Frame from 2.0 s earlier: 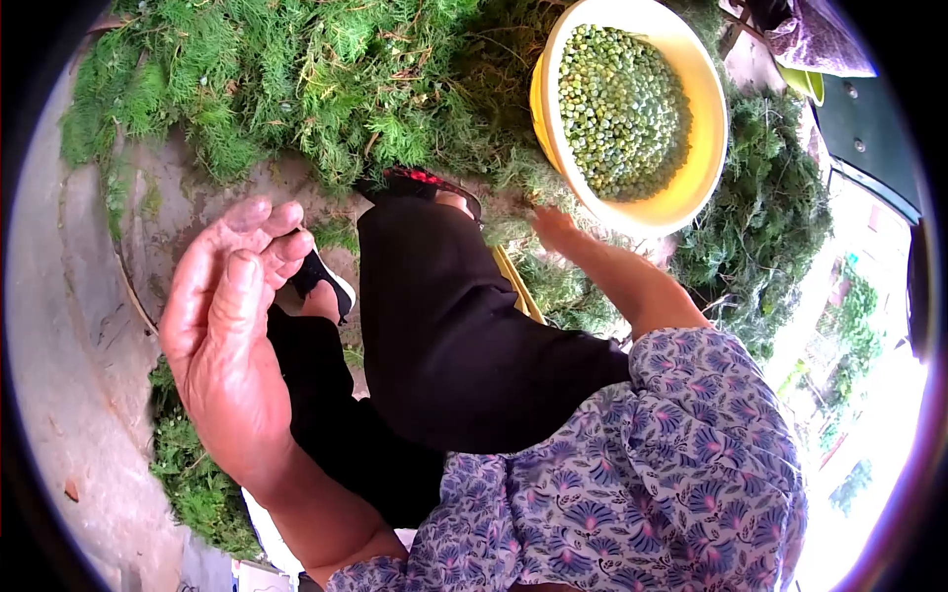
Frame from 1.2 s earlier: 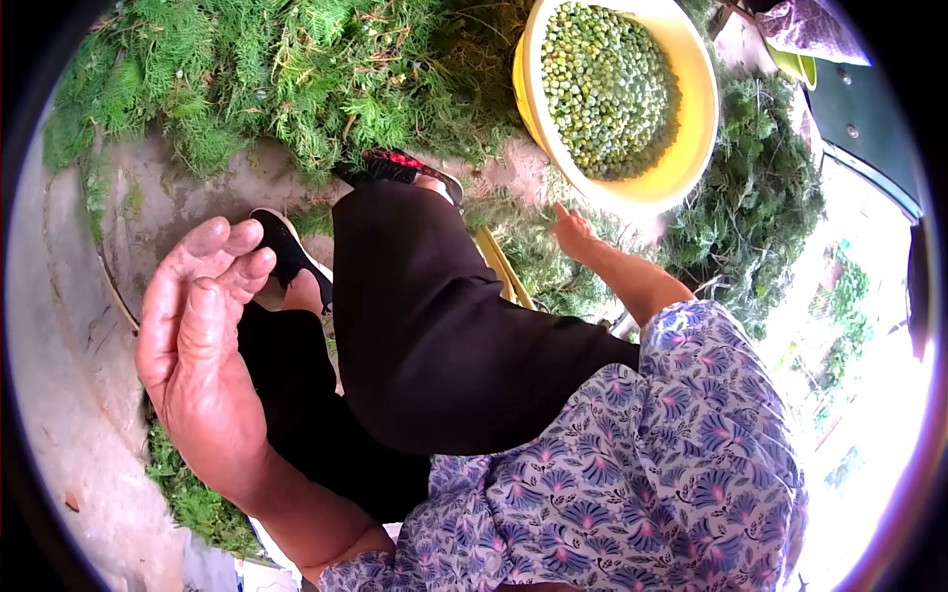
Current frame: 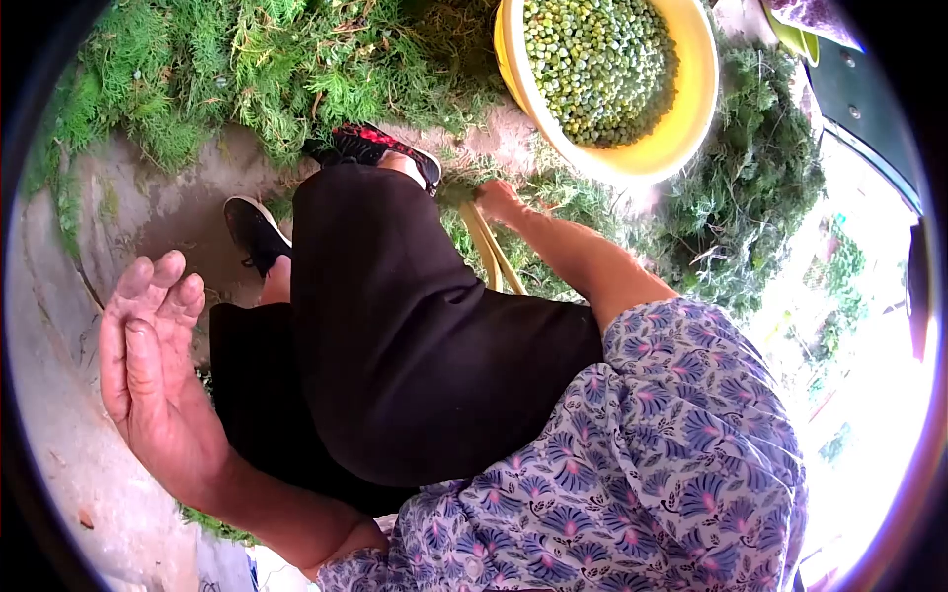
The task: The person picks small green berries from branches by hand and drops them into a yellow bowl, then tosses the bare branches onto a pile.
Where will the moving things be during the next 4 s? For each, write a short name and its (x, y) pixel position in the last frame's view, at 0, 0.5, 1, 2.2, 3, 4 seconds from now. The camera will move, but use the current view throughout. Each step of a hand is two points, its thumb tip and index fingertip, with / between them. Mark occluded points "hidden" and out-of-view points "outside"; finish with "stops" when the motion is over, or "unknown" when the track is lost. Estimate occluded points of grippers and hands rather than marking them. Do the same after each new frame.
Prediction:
left hand: (123, 326)/(142, 267) (122, 335)/(139, 277) (133, 310)/(150, 258) (129, 358)/(137, 304) (68, 365)/(71, 313) (56, 395)/(52, 357)
right hand: (480, 202)/(476, 203) (516, 199)/(516, 196) (504, 245)/(487, 242) (511, 158)/(500, 146) (368, 53)/(364, 39) (618, 48)/(618, 19)

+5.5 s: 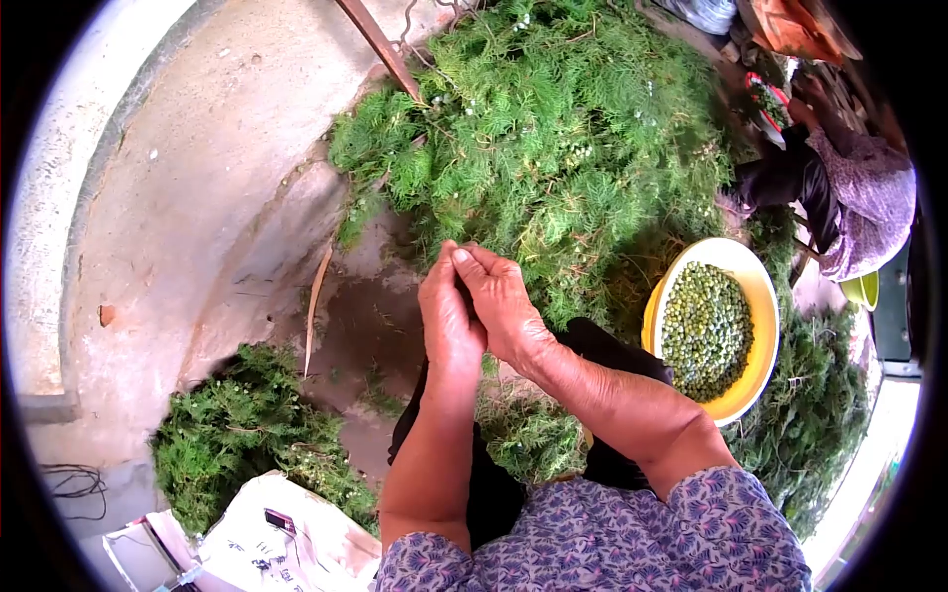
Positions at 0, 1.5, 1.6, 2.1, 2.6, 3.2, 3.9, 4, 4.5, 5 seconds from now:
left hand: (444, 249)/(460, 249) (456, 218)/(474, 209) (455, 218)/(474, 209) (454, 224)/(474, 211) (449, 224)/(473, 211) (451, 220)/(480, 209) (441, 227)/(469, 215) (442, 228)/(469, 215) unknown
right hand: (460, 253)/(442, 265) (474, 226)/(455, 237) (475, 225)/(456, 236) (475, 225)/(455, 231) (467, 223)/(457, 225) (475, 223)/(458, 232) (475, 223)/(456, 229) (474, 224)/(456, 230) (468, 227)/(452, 237) (470, 225)/(457, 223)

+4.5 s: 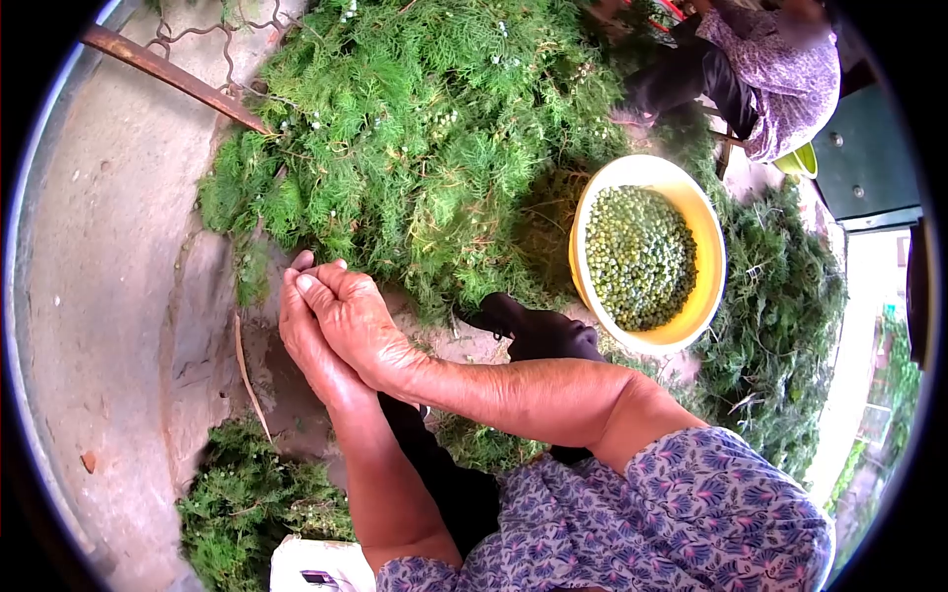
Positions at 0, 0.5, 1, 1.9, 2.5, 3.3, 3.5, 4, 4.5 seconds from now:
right hand: (304, 279)/(298, 293) (305, 277)/(298, 276) (306, 277)/(296, 276) (297, 291)/(293, 303) (299, 293)/(292, 302) (295, 299)/(288, 304) (293, 301)/(287, 311) (296, 301)/(290, 309) (300, 290)/(291, 304)

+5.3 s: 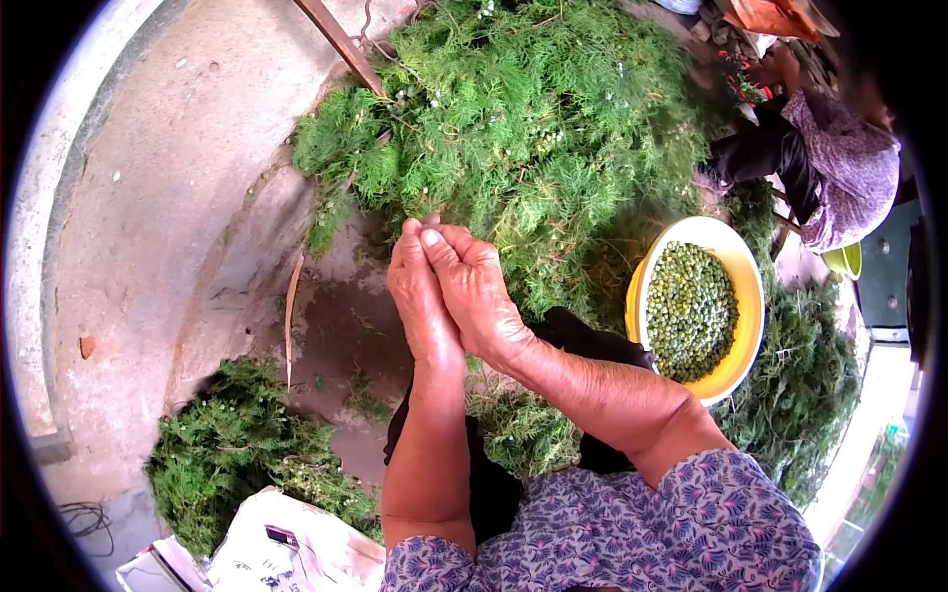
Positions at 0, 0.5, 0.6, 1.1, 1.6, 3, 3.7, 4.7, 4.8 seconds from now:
cypress branch with long thin stem: hidden hidden hidden hidden hidden (487, 143) (450, 223) (471, 243) (477, 243)
left hand: (404, 231)/(438, 223) (377, 242)/(426, 231) (396, 231)/(434, 225) (403, 232)/(431, 230) (389, 238)/(417, 231) (410, 243)/(431, 237) (434, 245)/(442, 241) (473, 252)/(470, 260) (482, 252)/(479, 259)
right hand: (428, 237)/(410, 241) (460, 251)/(407, 259) (531, 283)/(421, 331) unknown

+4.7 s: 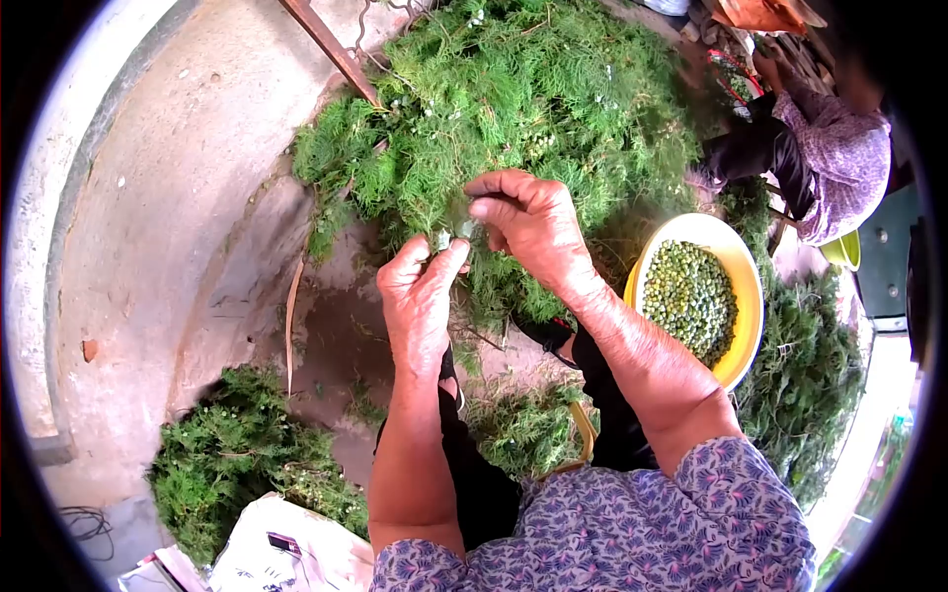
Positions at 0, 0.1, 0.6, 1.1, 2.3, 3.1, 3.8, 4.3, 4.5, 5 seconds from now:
cypress branch with long thin stem: (459, 237) (465, 236) (480, 240) (476, 241) (464, 245) (440, 302) (612, 395) hidden hidden hidden
left hand: (462, 245)/(459, 253) (470, 244)/(467, 252) (477, 252)/(476, 245) (472, 246)/(470, 247) (462, 254)/(466, 266) (404, 314)/(413, 314) (400, 403)/(383, 386) (486, 320)/(481, 304) (541, 274)/(541, 259) (470, 270)/(474, 257)
right hand: (473, 208)/(465, 196) (482, 201)/(475, 189) (487, 198)/(480, 204) (504, 185)/(502, 180) (466, 263)/(463, 245) (731, 305)/(738, 280) (745, 413)/(743, 403) (732, 403)/(732, 401) (657, 345)/(659, 335) (472, 210)/(468, 198)

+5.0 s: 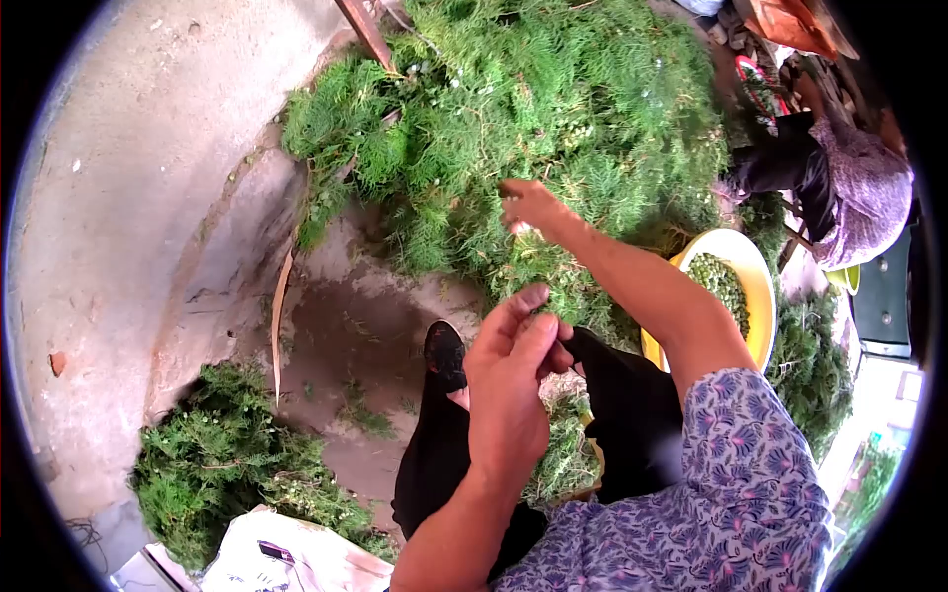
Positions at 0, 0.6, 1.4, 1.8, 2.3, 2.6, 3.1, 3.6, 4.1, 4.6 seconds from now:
bushy cypress sprig with green berries: hidden (469, 127) (526, 163) (653, 325) (657, 526) (660, 560) (664, 573) (657, 545) (658, 514) (645, 505)
left hand: (551, 317)/(550, 295) (498, 322)/(499, 298) (476, 314)/(471, 290) (652, 449)/(628, 426) (619, 560)/(620, 545) outside (640, 589)/outside (635, 555)/(637, 560) (640, 523)/(652, 518) (635, 509)/(645, 506)
right hand: (506, 207)/(498, 190) (471, 151)/(484, 133) (565, 177)/(563, 170) (639, 434)/(658, 415) (626, 572)/(613, 573) (690, 562)/(695, 561) (671, 577)/(693, 567) (733, 469)/(726, 457) (689, 465)/(684, 464) (664, 461)/(661, 445)

